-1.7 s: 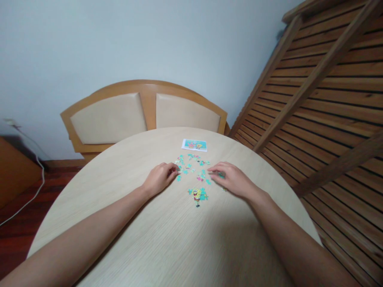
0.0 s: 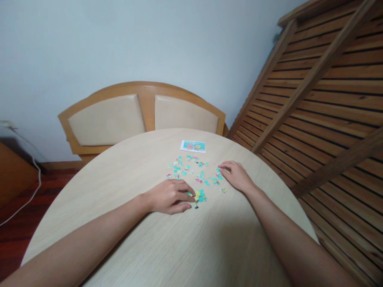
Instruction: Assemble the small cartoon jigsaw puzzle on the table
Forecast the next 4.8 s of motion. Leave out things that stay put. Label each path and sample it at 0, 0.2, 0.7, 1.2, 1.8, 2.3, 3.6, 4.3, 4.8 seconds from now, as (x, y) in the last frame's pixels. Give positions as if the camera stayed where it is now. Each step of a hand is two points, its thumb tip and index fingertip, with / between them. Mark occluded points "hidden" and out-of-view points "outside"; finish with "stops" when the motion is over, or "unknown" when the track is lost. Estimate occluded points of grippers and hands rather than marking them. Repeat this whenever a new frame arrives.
left hand: (191, 208)/(198, 204) (191, 208)/(197, 204) (191, 208)/(197, 204) (190, 207)/(197, 204) (190, 206)/(198, 204) (190, 206)/(198, 204) (175, 175)/(177, 173) (174, 173)/(175, 168) (170, 171)/(172, 166)
right hand: (221, 170)/(218, 168) (220, 169)/(218, 170) (225, 171)/(225, 174) (215, 176)/(217, 176) (207, 172)/(204, 165) (206, 174)/(204, 167) (203, 181)/(198, 173) (195, 193)/(191, 177) (195, 197)/(192, 176)

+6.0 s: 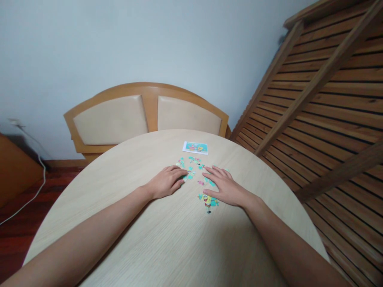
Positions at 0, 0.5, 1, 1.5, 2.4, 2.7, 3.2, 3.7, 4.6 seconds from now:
pale blue and white puzzle piece: (189, 177) (193, 183) (195, 186) (195, 185) (192, 186) (192, 186) (193, 186) stops
light blue patterned puzzle piece: hidden hidden hidden hidden hidden hidden (191, 156) (190, 155) (198, 183)
left hand: (184, 181)/(190, 175) (188, 190)/(195, 181) (190, 199)/(196, 192) (190, 195)/(195, 191) (189, 198)/(192, 196) stops
right hand: (203, 193)/(201, 175) (202, 190)/(196, 183) (205, 183)/(200, 179) (209, 177)/(208, 175) (191, 163)/(183, 160) (198, 168)/(189, 165) (193, 160)/(190, 155) (192, 158)/(189, 155) (200, 180)/(196, 179)

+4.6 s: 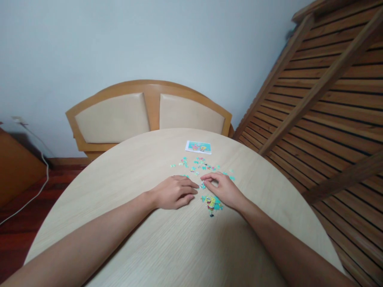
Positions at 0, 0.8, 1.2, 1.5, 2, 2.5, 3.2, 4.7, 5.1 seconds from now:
light blue patterned puzzle piece: (203, 184) (202, 187) (203, 187) (204, 188) (205, 192) stops
left hand: (193, 197)/(198, 196) (193, 198)/(201, 193) (193, 199)/(201, 194) (194, 197)/(201, 194) (194, 196)/(202, 195) (194, 198)/(203, 196) (194, 197)/(202, 197) (195, 198)/(204, 186) (197, 194)/(200, 178)
right hand: (204, 181)/(201, 180) (202, 190)/(199, 185) (204, 188)/(201, 185) (205, 188)/(202, 185) (230, 182)/(231, 184) (229, 189)/(229, 190) (226, 176)/(224, 175) (209, 181)/(204, 172) (206, 185)/(198, 172)

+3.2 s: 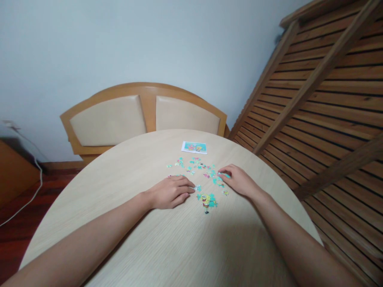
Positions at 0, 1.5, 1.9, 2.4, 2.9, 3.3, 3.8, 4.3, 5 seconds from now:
turquoise puzzle piece: hidden hidden hidden hidden (209, 179) (207, 183) (196, 183) (192, 184) (193, 185)
left hand: (189, 195)/(196, 195) (189, 196)/(199, 184) (192, 193)/(195, 177) (190, 195)/(196, 193) (188, 193)/(193, 192) (187, 193)/(194, 192) (187, 188)/(192, 186) (189, 185)/(194, 184) (191, 185)/(193, 185)
right hand: (220, 175)/(218, 173) (203, 180)/(199, 171) (201, 183)/(193, 171) (206, 179)/(201, 172) (212, 180)/(208, 177) (208, 184)/(208, 182) (198, 182)/(195, 182) (195, 183)/(193, 182) (195, 183)/(193, 183)

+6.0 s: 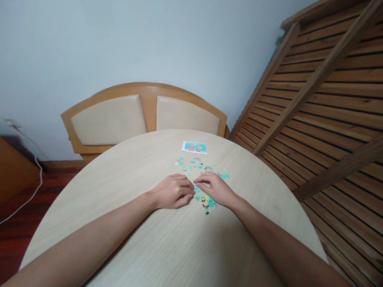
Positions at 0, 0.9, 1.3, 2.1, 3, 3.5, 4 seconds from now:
left hand: (192, 197)/(195, 197) (191, 197)/(195, 198) (191, 196)/(195, 197) (191, 192)/(196, 193) (182, 185)/(183, 176) (182, 184)/(184, 179) (178, 181)/(183, 176)
right hand: (196, 183)/(194, 184) (195, 184)/(196, 185) (202, 176)/(200, 178) (222, 185)/(224, 186) (197, 180)/(194, 168) (201, 175)/(199, 166) (210, 176)/(211, 158)

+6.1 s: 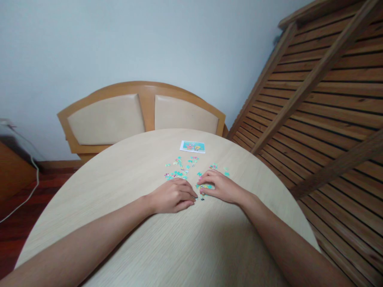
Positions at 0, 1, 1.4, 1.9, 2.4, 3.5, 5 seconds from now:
left hand: (194, 203)/(198, 206) (195, 200)/(197, 199) (196, 204)/(198, 204) (182, 184)/(183, 181) (186, 188)/(188, 186) (188, 188)/(187, 188) (179, 183)/(184, 180)
right hand: (199, 191)/(197, 186) (197, 192)/(195, 187) (197, 192)/(195, 188) (197, 197)/(195, 187) (197, 199)/(195, 188) (197, 201)/(195, 190) (195, 198)/(191, 184)

